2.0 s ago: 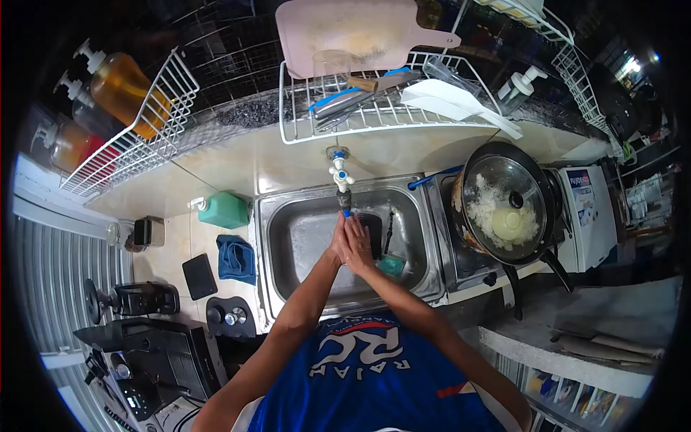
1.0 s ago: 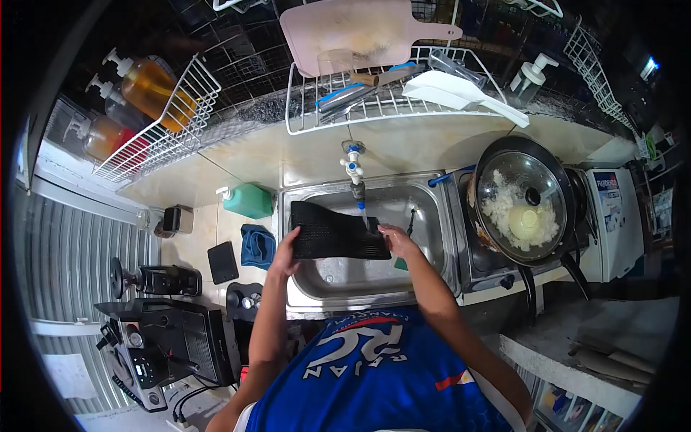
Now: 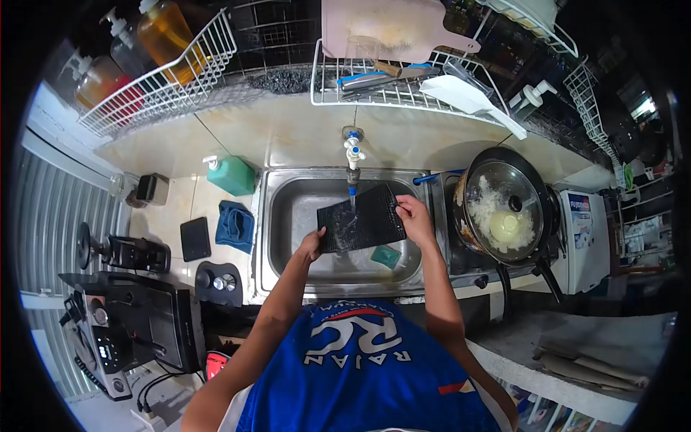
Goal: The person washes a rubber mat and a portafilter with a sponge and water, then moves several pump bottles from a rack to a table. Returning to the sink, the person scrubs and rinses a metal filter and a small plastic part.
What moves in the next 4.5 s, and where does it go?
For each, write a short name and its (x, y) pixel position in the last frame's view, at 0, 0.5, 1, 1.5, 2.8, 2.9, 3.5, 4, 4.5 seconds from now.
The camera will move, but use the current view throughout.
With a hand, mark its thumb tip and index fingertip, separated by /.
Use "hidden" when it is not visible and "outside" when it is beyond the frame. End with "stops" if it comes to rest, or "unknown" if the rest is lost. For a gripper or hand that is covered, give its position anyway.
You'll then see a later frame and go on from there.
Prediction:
black rubber mat: (362, 221) (390, 211) (328, 210) (302, 207) (348, 249) (353, 249) (416, 32) (404, 34) (394, 37)
left hand: (325, 226)/(333, 228) (350, 207)/(352, 210) (306, 211)/(292, 214) (259, 221)/(255, 208) (288, 254)/(291, 249) (286, 244)/(290, 237) (319, 37)/(312, 44) (328, 49)/(314, 44) (273, 71)/(257, 56)
right hand: (397, 212)/(395, 202) (436, 209)/(435, 199) (363, 213)/(360, 206) (337, 210)/(338, 205) (402, 245)/(400, 239) (408, 236)/(404, 227) (489, 53)/(495, 40) (469, 35)/(478, 31) (437, 56)/(454, 42)

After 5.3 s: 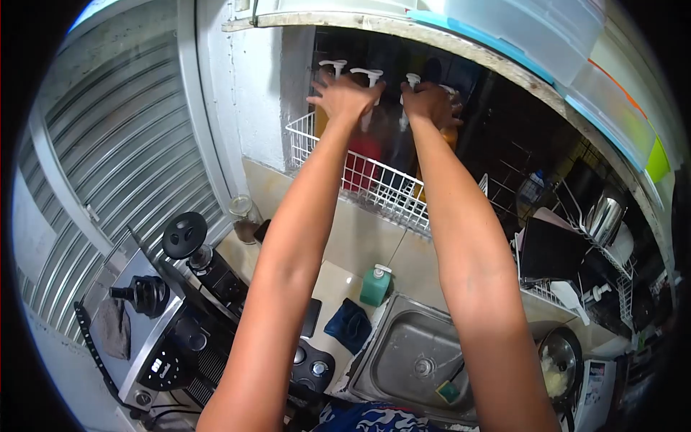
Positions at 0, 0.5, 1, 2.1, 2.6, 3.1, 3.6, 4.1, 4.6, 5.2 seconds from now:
pair of orange and red pump bottles: (348, 138) (351, 123) (388, 113) outside hidden hidden hidden hidden hidden hidden
pair of dark blue and amber pump bottles: (425, 140) (456, 142) (503, 169) hidden hidden hidden hidden hidden hidden hidden
left hand: (380, 88)/(352, 83) (366, 58)/(352, 70) (352, 87)/(351, 89) unknown
right hand: (400, 85)/(421, 92) (488, 85)/(489, 96) (576, 167)/(571, 179) unknown

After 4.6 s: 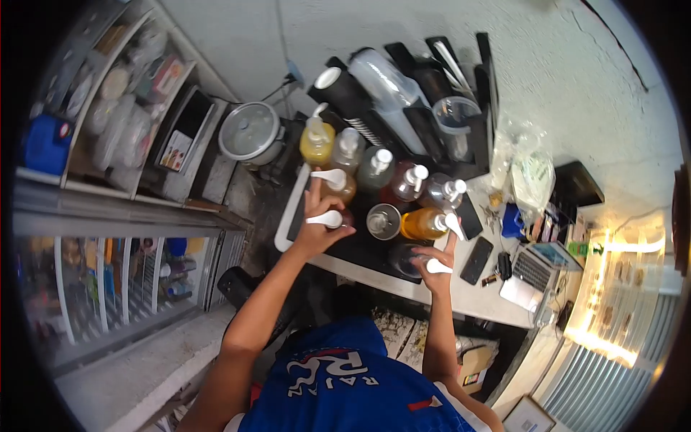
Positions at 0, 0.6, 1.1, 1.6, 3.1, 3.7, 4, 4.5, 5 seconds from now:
pair of orange and red pump bottles: (336, 203) (228, 421) hidden hidden hidden hidden hidden hidden hidden
left hand: (353, 230)/(342, 211) (256, 430)/(227, 420) outside outside unknown
right hand: (411, 262)/(418, 250) (322, 310)/(328, 292) (265, 427)/(260, 423) outside unknown

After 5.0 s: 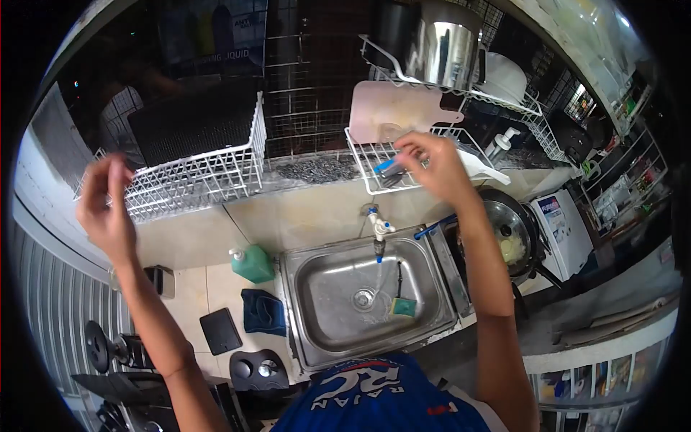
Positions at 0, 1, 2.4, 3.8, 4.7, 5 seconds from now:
small glass cup with wooden handle: (395, 138) (365, 310) (336, 322) (336, 322) (377, 285) (376, 288)
yellow and green sponge: (404, 307) (404, 307) (259, 259) (353, 280) (419, 289) (402, 289)
left hand: (118, 163)/(121, 156) (368, 317)/(353, 308) (236, 243)/(232, 249) (298, 295)/(294, 294) (373, 277)/(381, 278) (365, 279)/(380, 281)
right hand: (398, 163)/(399, 149) (380, 318)/(376, 299) (256, 244)/(250, 255) (358, 267)/(341, 274) (427, 287)/(414, 283) (407, 290)/(403, 284)

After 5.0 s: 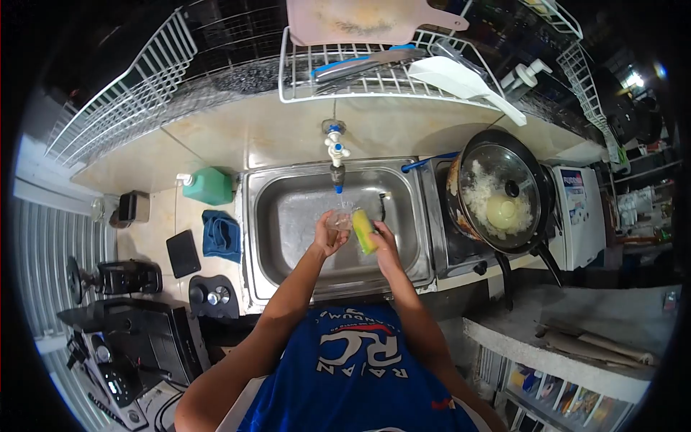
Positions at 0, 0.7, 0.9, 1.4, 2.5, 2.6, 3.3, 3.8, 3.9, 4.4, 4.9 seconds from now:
small glass cup with wooden handle: (339, 222) (290, 245) (288, 233) (288, 227) (340, 218) (341, 218) (340, 218) (345, 213) (344, 211) (340, 216) (349, 211)
yellow and green sponge: (364, 231) (302, 248) (303, 236) (297, 225) (391, 249) (382, 245) (361, 252) stops
left hand: (328, 210)/(345, 215) (292, 224)/(292, 238) (292, 223)/(292, 226) (291, 201)/(299, 217) (332, 204)/(342, 209) (339, 201)/(345, 209) (333, 209)/(346, 208) (340, 207)/(347, 204) (343, 206)/(336, 199) (319, 210)/(332, 218) (346, 209)/(337, 198)
right hand: (371, 233)/(369, 224) (307, 251)/(290, 234) (304, 240)/(293, 229) (303, 230)/(290, 218) (389, 251)/(384, 235) (379, 248)/(375, 229) (331, 215)/(338, 210) (345, 200)/(341, 206) (352, 196)/(340, 205) (336, 228)/(340, 210) (350, 203)/(341, 201)

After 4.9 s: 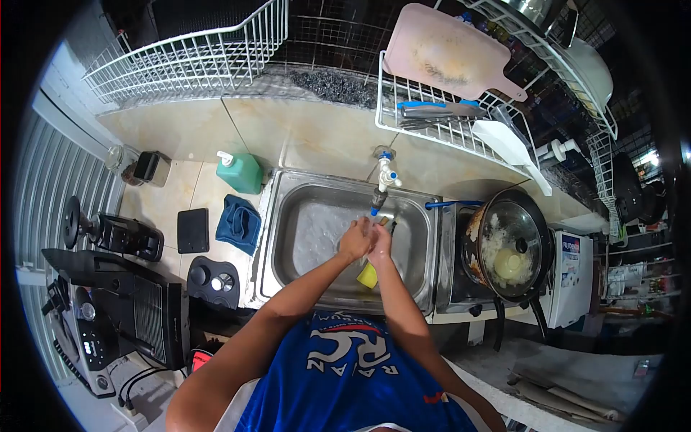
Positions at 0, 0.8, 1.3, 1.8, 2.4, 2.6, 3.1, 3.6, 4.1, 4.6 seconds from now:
small glass cup with wooden handle: (373, 233) (368, 236) (368, 236) (452, 198) (408, 69) stops
yellow and green sponge: (368, 276) (368, 276) (368, 276) (368, 276) (368, 276) (368, 276) (368, 276) (368, 276) (373, 282) (349, 273)
small metal coffee tamper: (219, 283) (219, 283) (219, 283) (219, 283) (221, 283) (221, 282) (302, 264) (356, 247) (355, 237) (312, 263)
left hand: (372, 231)/(364, 218) (359, 222)/(373, 230) (374, 243)/(368, 217) (322, 279)/(326, 265) (223, 287)/(206, 272) (226, 288)/(212, 280) (305, 260)/(296, 255) (361, 235)/(367, 239) (355, 231)/(351, 235) (304, 259)/(306, 262)
right hand: (376, 226)/(368, 222) (360, 236)/(370, 228) (376, 245)/(377, 238) (483, 198)/(467, 182) (425, 87)/(422, 79) (448, 102)/(451, 89) (348, 251)/(342, 256) (369, 229)/(365, 232) (379, 280)/(379, 268) (342, 275)/(347, 262)

